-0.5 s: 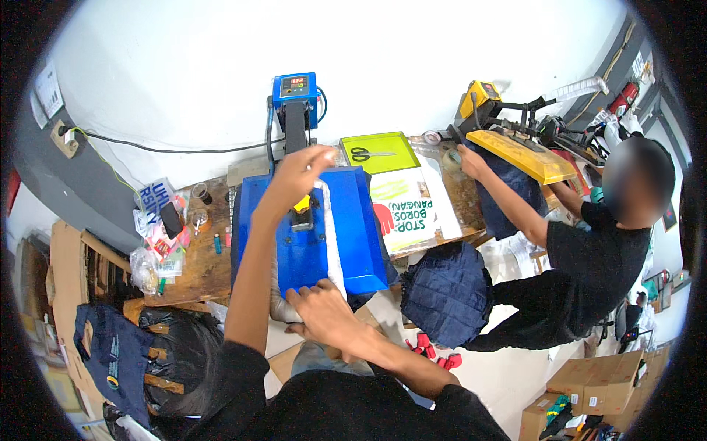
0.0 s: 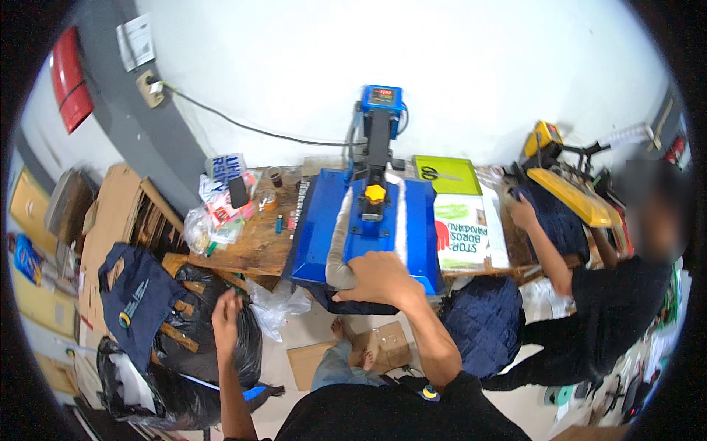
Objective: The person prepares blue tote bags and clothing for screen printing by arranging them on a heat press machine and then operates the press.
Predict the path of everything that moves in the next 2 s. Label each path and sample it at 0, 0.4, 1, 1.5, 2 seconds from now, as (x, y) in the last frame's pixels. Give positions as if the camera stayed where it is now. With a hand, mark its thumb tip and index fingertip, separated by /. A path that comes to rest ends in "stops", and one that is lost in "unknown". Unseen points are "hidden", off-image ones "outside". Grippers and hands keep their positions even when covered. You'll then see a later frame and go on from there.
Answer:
blue heat press lid with handle: (367, 229) (376, 193) stops
navy tote bag with red hand print: (359, 305) (359, 305) (357, 259) (381, 323) (330, 439)
left hand: (232, 302)/(236, 296) (272, 326)/(270, 320) (280, 273)/(286, 278) (287, 330)/(289, 338) (385, 403)/(378, 405)
right hand: (339, 297)/(358, 273) outside (439, 283)/(429, 291) (429, 405)/(418, 408) outside

